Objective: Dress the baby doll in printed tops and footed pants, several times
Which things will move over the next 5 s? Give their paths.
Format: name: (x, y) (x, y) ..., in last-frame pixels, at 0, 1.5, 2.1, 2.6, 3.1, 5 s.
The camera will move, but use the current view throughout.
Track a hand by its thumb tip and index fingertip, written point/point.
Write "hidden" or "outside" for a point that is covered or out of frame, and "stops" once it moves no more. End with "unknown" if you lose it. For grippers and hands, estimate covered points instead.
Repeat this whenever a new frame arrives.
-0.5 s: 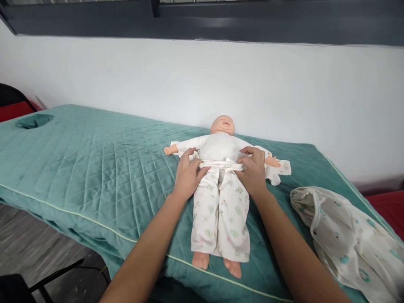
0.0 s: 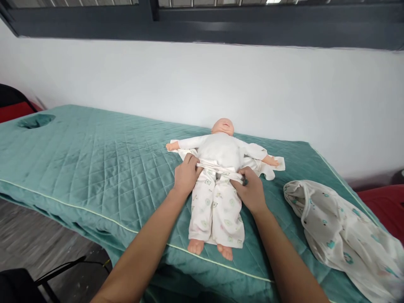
white baby pants with pale green print: (217, 205) (219, 195) (219, 198) (218, 205) (220, 207) (211, 226)
left hand: (198, 165)/(199, 163) (203, 163)/(207, 155) (203, 188)/(203, 194) (206, 184)/(207, 185) (208, 209)/(204, 204) (151, 153)/(138, 139)
right hand: (232, 177)/(238, 180) (233, 176)/(239, 179) (232, 179)/(236, 171) (231, 207)/(236, 207) (229, 204)/(236, 195) unknown

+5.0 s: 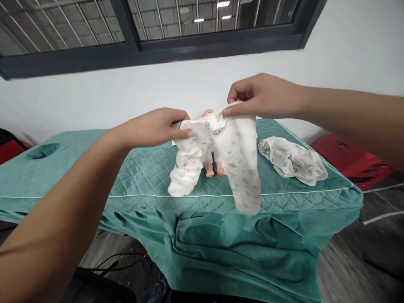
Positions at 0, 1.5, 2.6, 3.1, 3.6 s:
baby doll with white cloth body: (213, 157) (213, 157) (207, 126) (201, 123) (156, 128)
white baby pants with pale green print: (218, 147) (179, 158) (188, 168) stops
left hand: (184, 125)/(175, 122) (174, 131)/(169, 131) (206, 134)/(206, 136) (201, 126)/(205, 130) (147, 127)/(153, 133)

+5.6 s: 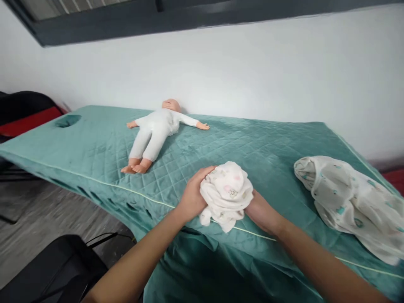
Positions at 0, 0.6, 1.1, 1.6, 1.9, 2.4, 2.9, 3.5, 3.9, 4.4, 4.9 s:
white baby pants with pale green print: (226, 194) (67, 251) (86, 266) (86, 266) (86, 266) (86, 266) (86, 266) hidden hidden hidden hidden
white baby top with teal print: (347, 200) (347, 200) (347, 200) (344, 193) (285, 177) (255, 172) (245, 175) (244, 173) (252, 164) (247, 142) (240, 169)
white baby pants with teal print: hidden hidden hidden hidden hidden (248, 154) (261, 146) (321, 182) (371, 212) stops
left hand: (218, 186)/(218, 169) (66, 263)/(48, 255) (149, 234)/(142, 216) (240, 167)/(244, 161) (252, 168)/(250, 156) (233, 156)/(232, 151) (220, 148)/(227, 149) (228, 155)/(225, 151) (261, 140)/(256, 138) (201, 112)/(213, 102) (214, 137)/(217, 130)

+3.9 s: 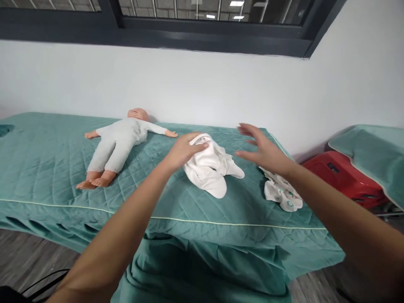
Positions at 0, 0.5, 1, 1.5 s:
white baby top with teal print: (210, 164) (201, 148) (201, 168) (199, 173)
left hand: (208, 145)/(207, 143) (157, 123)/(167, 116) (178, 143)/(180, 137) (191, 157)/(188, 151)
right hand: (236, 154)/(238, 129) (249, 133)/(236, 132) (237, 148)/(233, 138) (208, 158)/(215, 151)

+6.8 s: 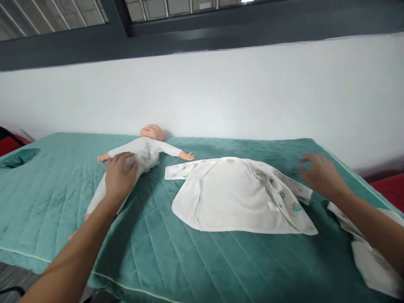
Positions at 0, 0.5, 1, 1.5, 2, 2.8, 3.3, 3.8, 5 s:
baby doll with white cloth body: (138, 153) (134, 155) (194, 150) (239, 173) (236, 173) (251, 175) (254, 181) (254, 180) (234, 177)
white baby top with teal print: (234, 195) (234, 195) (234, 195) (234, 195) (207, 198) (213, 198) (211, 197) (212, 194) (225, 189)
left hand: (137, 161)/(135, 155) (119, 159)/(128, 166) (177, 155)/(185, 155) (234, 187)/(229, 178) (202, 174)/(204, 170) (191, 169)/(192, 169) (186, 167)/(186, 168) (188, 167)/(187, 167) (230, 149)/(230, 150)

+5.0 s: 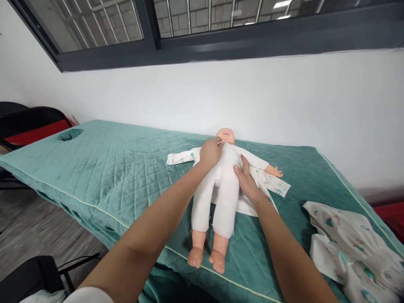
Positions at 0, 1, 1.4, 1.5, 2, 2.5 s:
white baby top with teal print: (211, 173) (212, 167) (218, 159) (218, 159) (249, 184) (243, 190)
left hand: (222, 142)/(223, 143) (216, 161)/(217, 161) (255, 148)/(258, 146) (261, 160)/(266, 154) (251, 158)/(257, 154) (256, 160)/(256, 151)
right hand: (235, 164)/(241, 155) (235, 164)/(246, 155) (233, 166)/(241, 155) (228, 171)/(234, 156) (246, 168)/(241, 166) (256, 173)/(252, 172)

